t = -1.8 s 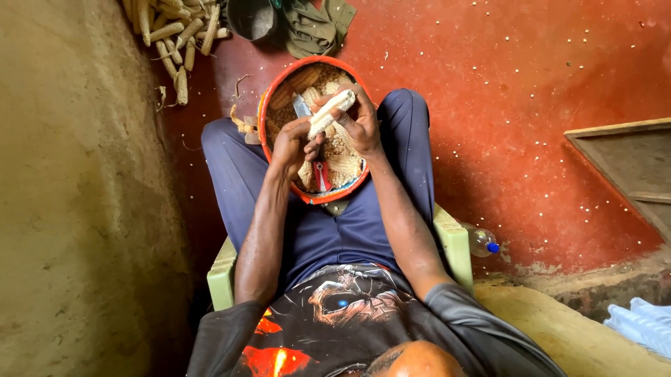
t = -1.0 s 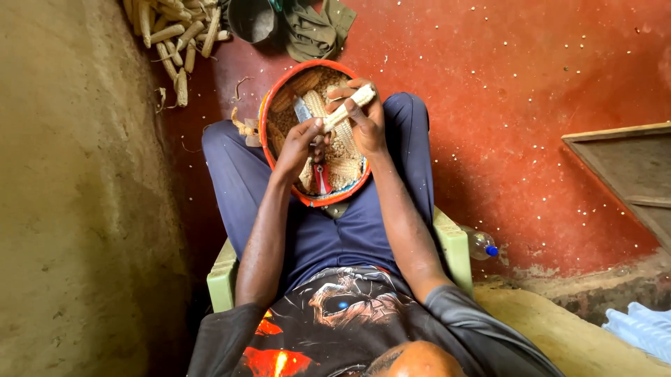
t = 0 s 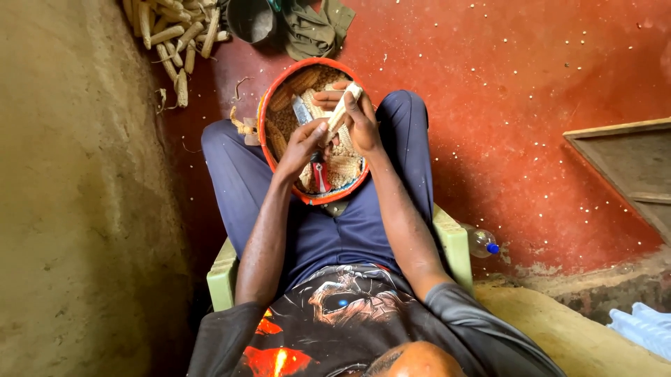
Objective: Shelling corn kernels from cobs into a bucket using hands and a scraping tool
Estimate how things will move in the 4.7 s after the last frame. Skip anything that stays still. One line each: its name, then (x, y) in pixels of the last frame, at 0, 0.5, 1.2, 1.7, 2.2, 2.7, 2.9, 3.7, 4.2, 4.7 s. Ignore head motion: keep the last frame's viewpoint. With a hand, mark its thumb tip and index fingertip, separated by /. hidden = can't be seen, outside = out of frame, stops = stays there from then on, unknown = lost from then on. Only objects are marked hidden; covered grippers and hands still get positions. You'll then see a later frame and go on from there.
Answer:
partly shelled corn cob: (343, 109) (338, 110) (334, 122) (338, 125) (339, 128) (338, 129) (336, 130) (327, 124) (326, 117) (321, 133)
left hand: (326, 124)/(337, 118) (326, 119)/(338, 122) (322, 114)/(332, 136) (332, 121)/(346, 144) (330, 111)/(352, 131) (329, 121)/(347, 137) (327, 122)/(335, 124) (317, 115)/(333, 126) stops
right hand: (350, 92)/(336, 86) (336, 102)/(329, 94) (336, 103)/(330, 101) (332, 97)/(327, 104) (325, 99)/(325, 106) (325, 100)/(326, 105) (320, 106)/(324, 112) (315, 107)/(316, 105) (325, 102)/(312, 98) (323, 103)/(308, 104)

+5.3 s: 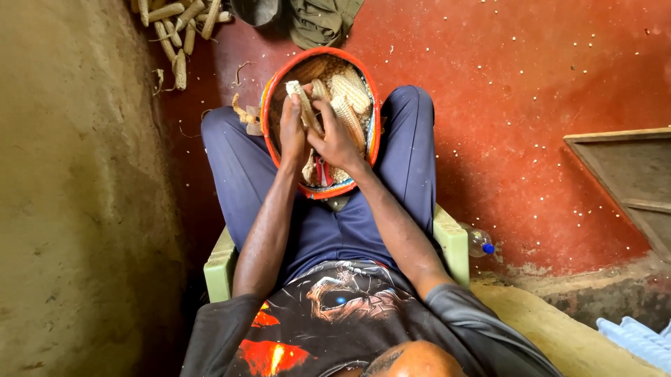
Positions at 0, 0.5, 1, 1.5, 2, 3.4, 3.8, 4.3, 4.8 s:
partly shelled corn cob: (303, 107) (314, 109) (312, 111) (307, 114) (299, 117) (318, 132) (316, 127) (316, 128) (322, 134)
left hand: (296, 95)/(309, 86) (303, 97)/(320, 95) (297, 107)/(313, 113) (291, 97)/(309, 91) (272, 94)/(294, 100) (301, 100)/(317, 108) (306, 115)/(308, 105) (299, 104)/(313, 112) (313, 101)/(320, 102)
right hand: (305, 126)/(309, 100) (312, 125)/(320, 94) (315, 131)/(323, 100) (306, 131)/(305, 110) (291, 125)/(292, 116) (304, 112)/(305, 115) (321, 111)/(306, 106) (313, 114)/(308, 123) (327, 101)/(315, 109)

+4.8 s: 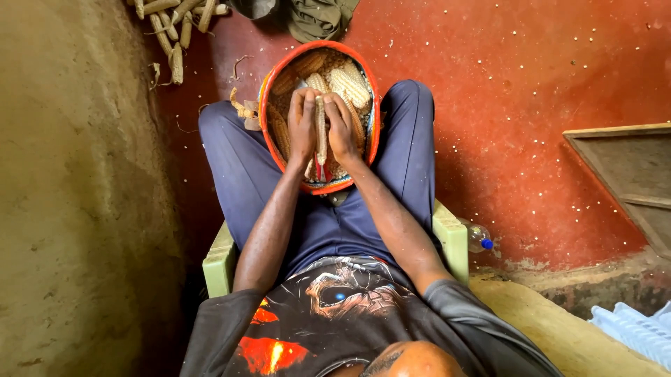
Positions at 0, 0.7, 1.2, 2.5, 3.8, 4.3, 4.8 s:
partly shelled corn cob: (321, 128) (295, 111) (298, 112) hidden hidden hidden hidden
knife with red and black handle: (323, 170) (323, 170) (323, 170) (328, 111) (345, 108) (341, 93) (346, 99)
woven basket with orange rim: (319, 117) (319, 117) (319, 117) (324, 100) (319, 102) (316, 109) (317, 103)
left hand: (311, 94)/(319, 95) (269, 87)/(294, 98) (279, 91)/(287, 81) (327, 105)/(321, 95) (309, 123)/(290, 104) (304, 109)/(281, 112) (314, 107)/(289, 97)
right hand: (326, 94)/(313, 102) (303, 132)/(306, 122) (301, 132)/(306, 117) (325, 150)/(341, 110) (346, 144)/(353, 118) (332, 120)/(340, 95) (346, 131)/(351, 95)

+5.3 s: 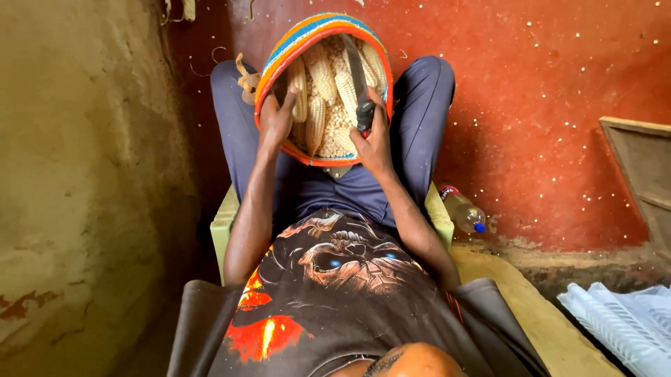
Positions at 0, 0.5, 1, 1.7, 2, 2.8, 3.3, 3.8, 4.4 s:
knife with red and black handle: (361, 90) (364, 93) (358, 91) (327, 101) (337, 128) (354, 134) (336, 150) (335, 155) (345, 156)
full white corn cob: (298, 89) (298, 89) (298, 89) (273, 117) (278, 125) (307, 92) (307, 91) (302, 95) (309, 88)
left hand: (298, 79)/(285, 85) (293, 80)/(291, 101) (310, 81)/(286, 78) (266, 122)/(258, 102) (281, 139)/(259, 118) (293, 61)/(324, 62) (298, 62)/(312, 69) (299, 67)/(307, 78) (327, 89)/(322, 61)
right hand: (353, 129)/(368, 89) (352, 128)/(367, 99) (352, 129)/(361, 109) (322, 133)/(328, 112) (319, 135)/(323, 116) (347, 133)/(348, 139) (326, 146)/(329, 138) (324, 146)/(328, 137) (325, 139)/(328, 136)

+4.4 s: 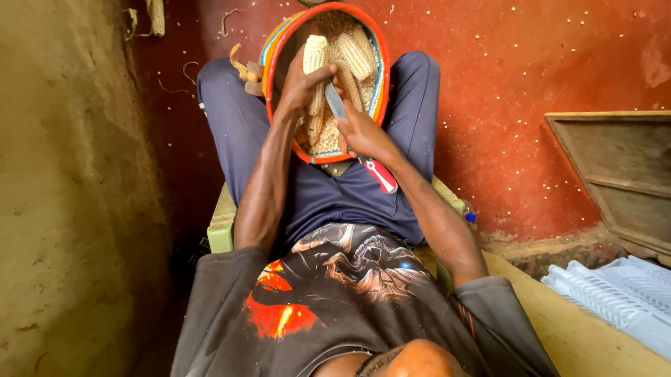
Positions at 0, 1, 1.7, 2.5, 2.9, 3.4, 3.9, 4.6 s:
knife with red and black handle: (356, 138) (351, 150) (347, 149) (354, 137) (352, 152) (353, 141) (350, 145) (365, 148)
full white corn cob: (316, 71) (308, 73) (312, 72) (310, 66) (308, 72) (318, 92) stops
left hand: (337, 67)/(327, 44) (299, 44)/(314, 43) (314, 50)/(317, 39) (323, 60)/(325, 49) (314, 57)/(318, 35) (318, 57)/(325, 67) (311, 48)/(323, 68) (335, 64)/(332, 79)
right hand: (336, 122)/(337, 120) (334, 142)/(338, 140) (330, 137)/(332, 121) (339, 124)/(344, 125) (336, 143)/(343, 144) (338, 129)/(344, 128) (339, 133)/(340, 123) (347, 139)/(349, 125)

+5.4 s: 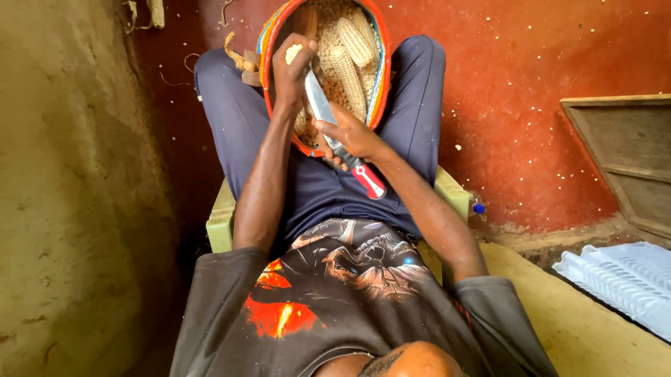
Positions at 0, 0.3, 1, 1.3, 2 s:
left hand: (316, 44)/(312, 55) (290, 32)/(313, 51) (297, 30)/(309, 50) (301, 32)/(312, 52) (302, 34)/(311, 51)
right hand: (314, 123)/(314, 122) (324, 121)/(329, 118) (326, 121)/(330, 112) (326, 120)/(329, 104) (323, 113)/(323, 84)

